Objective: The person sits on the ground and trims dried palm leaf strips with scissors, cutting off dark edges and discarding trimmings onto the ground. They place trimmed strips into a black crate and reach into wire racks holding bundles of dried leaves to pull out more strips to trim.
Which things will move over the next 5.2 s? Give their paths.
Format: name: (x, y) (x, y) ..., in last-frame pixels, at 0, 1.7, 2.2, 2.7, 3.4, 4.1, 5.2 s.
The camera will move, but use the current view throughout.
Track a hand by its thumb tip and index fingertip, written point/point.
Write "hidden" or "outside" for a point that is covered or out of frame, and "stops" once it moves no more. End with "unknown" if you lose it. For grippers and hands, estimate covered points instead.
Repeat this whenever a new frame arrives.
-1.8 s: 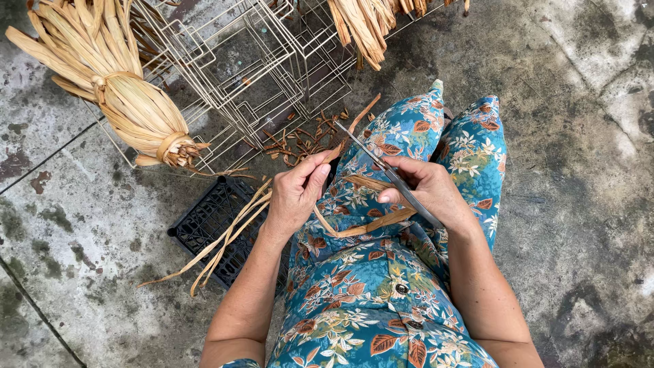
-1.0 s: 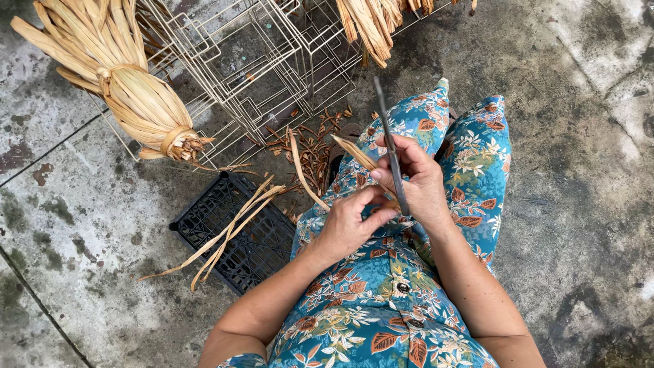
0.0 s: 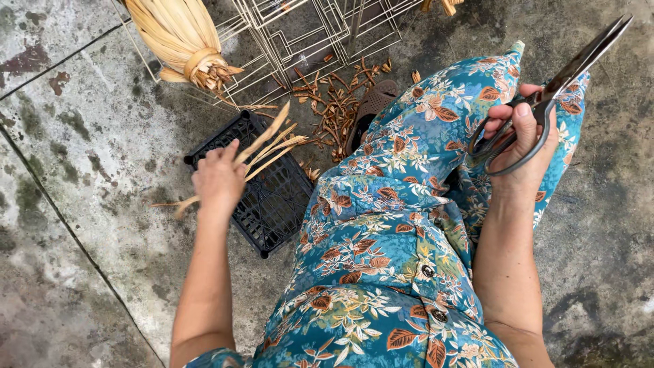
large metal scissors: (545, 101) (524, 103) (522, 104) (519, 111) (515, 150) (498, 155) outside
dried leaf strip: hidden hidden hidden hidden (486, 138) (464, 161) (517, 205)
left hand: (244, 163)/(238, 143) outside unknown
right hand: (524, 102)/(528, 89) (515, 103)/(507, 89) (515, 105)/(505, 90) (500, 109)/(509, 89) (465, 184)/(523, 123) (449, 182)/(505, 130) outside

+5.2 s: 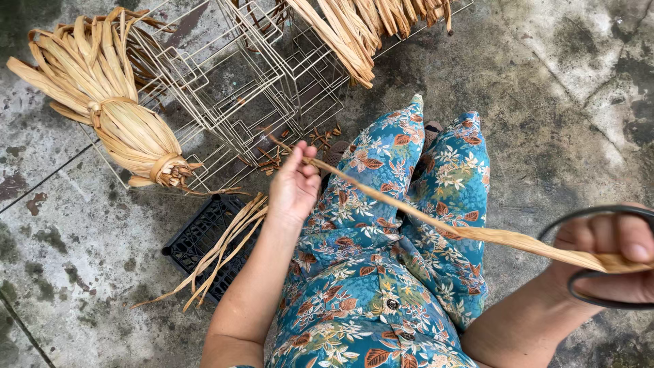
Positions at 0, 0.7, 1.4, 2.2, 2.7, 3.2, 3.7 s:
large metal scissors: (608, 250) (405, 191) (447, 190) (391, 192) (356, 202) (318, 263) (417, 174)
dried leaf strip: (450, 229) (367, 219) (381, 218) (371, 203) (337, 219) (334, 209) (116, 273)
left hand: (296, 148)/(304, 145) (353, 174)/(359, 161) (346, 165)/(352, 145) (284, 164)/(291, 153) (199, 198)/(178, 182) (329, 177)/(344, 167) (150, 254)/(138, 243)
right hand: (631, 258)/(646, 246) (396, 224)/(403, 177) (419, 223)/(443, 166) (374, 215)/(386, 175) (370, 213)/(364, 188) (340, 254)/(314, 245) (394, 179)/(408, 162)

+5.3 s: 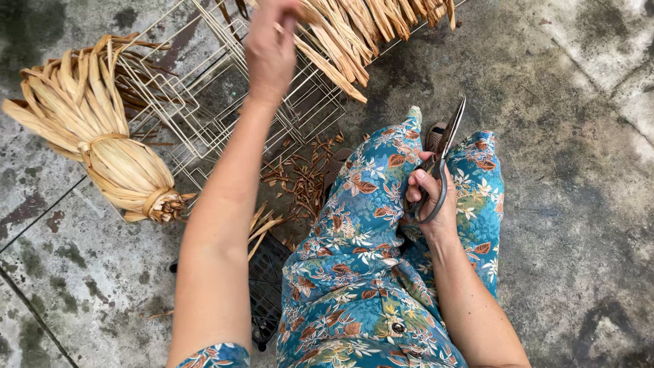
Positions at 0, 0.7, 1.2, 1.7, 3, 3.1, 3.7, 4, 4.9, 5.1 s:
large metal scissors: (437, 164) (435, 166) (420, 187) (411, 238) (378, 225) (377, 222) (534, 214) (616, 302) (462, 251) (416, 240)
dried leaf strip: (291, 12) (277, 73) (254, 170) (310, 222) (305, 227) (301, 234) (407, 240) (436, 250) (341, 265) (371, 250)
right hand: (419, 173)/(423, 156) (418, 175)/(420, 159) (398, 200)/(412, 166) (377, 279)/(414, 217) (356, 253)/(367, 205) (355, 248)/(365, 201) (489, 236)/(507, 197) (638, 298)/(643, 264) (443, 270)/(445, 217) (411, 270)/(401, 225)

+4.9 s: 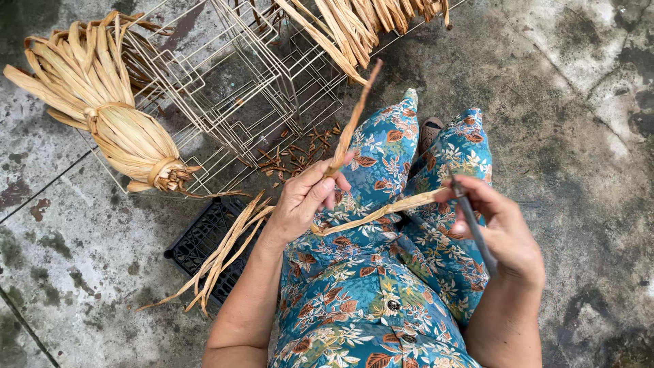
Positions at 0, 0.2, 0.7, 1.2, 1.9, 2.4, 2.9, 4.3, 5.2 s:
large metal scissors: (466, 210) (422, 201) (418, 174) (447, 170) (487, 149) (460, 143) (449, 135) (422, 197) (401, 193)
dried leaf strip: (353, 224) (382, 208) (388, 206) (413, 195) (172, 221) (215, 247) hidden hidden hidden
dried leaf strip: (322, 39) (322, 39) (322, 39) (322, 39) (322, 39) (322, 39) (322, 39) (333, 186) (340, 205)
left hand: (333, 178)/(348, 153) (334, 193)/(356, 174) (316, 184)/(333, 166) (399, 208)/(398, 180) (181, 227)/(178, 211) (224, 251)/(208, 235) (346, 78)/(354, 66) (365, 169)/(372, 148) (373, 173)/(375, 157)
right hand: (449, 227)/(449, 180) (419, 227)/(408, 189) (421, 200)/(402, 176) (449, 189)/(433, 161) (497, 172)/(472, 159) (471, 157)/(449, 147) (459, 141)/(436, 131) (405, 243)/(423, 178) (376, 234)/(404, 173)

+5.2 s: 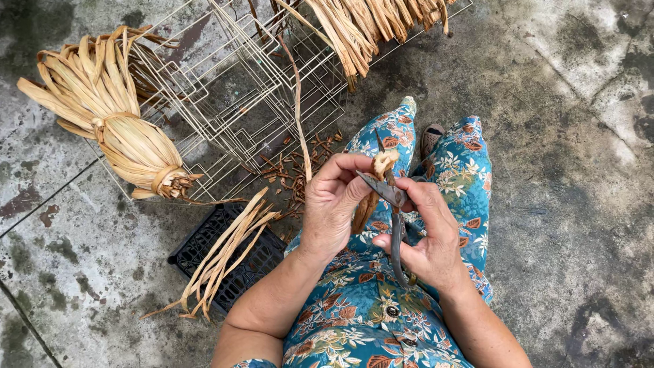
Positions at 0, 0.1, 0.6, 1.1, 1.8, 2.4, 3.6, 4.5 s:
large metal scissors: (395, 200) (396, 199) (401, 198) (398, 198) (395, 199) (387, 196) (415, 163) (429, 200)
dried leaf strip: (337, 213) (339, 215) (354, 224) (356, 236) (356, 240) (344, 246) (351, 235) (338, 240)
left hand: (368, 180)/(369, 165) (370, 180)/(371, 165) (367, 170)/(369, 159) (370, 179)/(370, 168) (370, 175)/(366, 172) (361, 178)/(355, 176) (333, 176)/(321, 176) (308, 164)/(317, 149)
right hand: (371, 241)/(398, 181) (371, 240)/(399, 181) (371, 237)/(403, 177) (373, 240)/(400, 179) (375, 236)/(401, 182) (368, 238)/(387, 178) (405, 180)/(396, 163) (428, 230)/(418, 191)

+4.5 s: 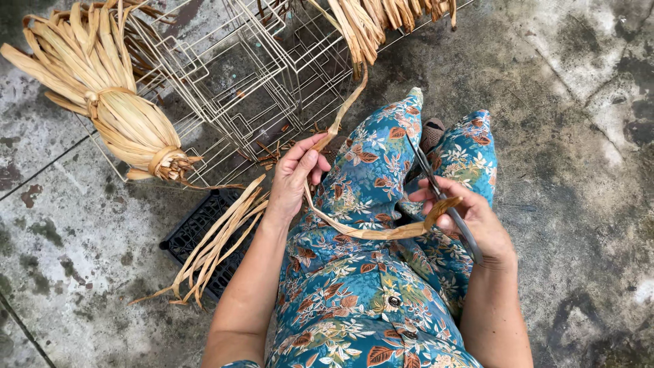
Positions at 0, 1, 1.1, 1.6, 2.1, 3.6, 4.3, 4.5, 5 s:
large metal scissors: (437, 191) (414, 192) (412, 189) (433, 170) (454, 140) (456, 114) (453, 113) (455, 113) (447, 121)
dried leaf strip: (342, 229) (353, 236) (355, 238) (371, 227) (282, 196) hidden hidden hidden hidden
dried leaf strip: hidden hidden hidden hidden hidden (335, 12) outside outside (292, 17)
left hand: (315, 151)/(325, 136) (318, 179)/(334, 171) (318, 181)/(335, 174) (319, 168)/(302, 142) (297, 200)/(300, 177) (358, 46)/(365, 38) (356, 2)/(359, 4) outside (364, 54)/(363, 27)
right hand: (436, 222)/(425, 182) (423, 206)/(401, 193) (418, 201)/(400, 188) (416, 190)/(421, 166) (442, 152)/(441, 135) (455, 115)/(446, 107) (450, 113)/(441, 106) (452, 115)/(443, 108) (439, 124)/(436, 114)

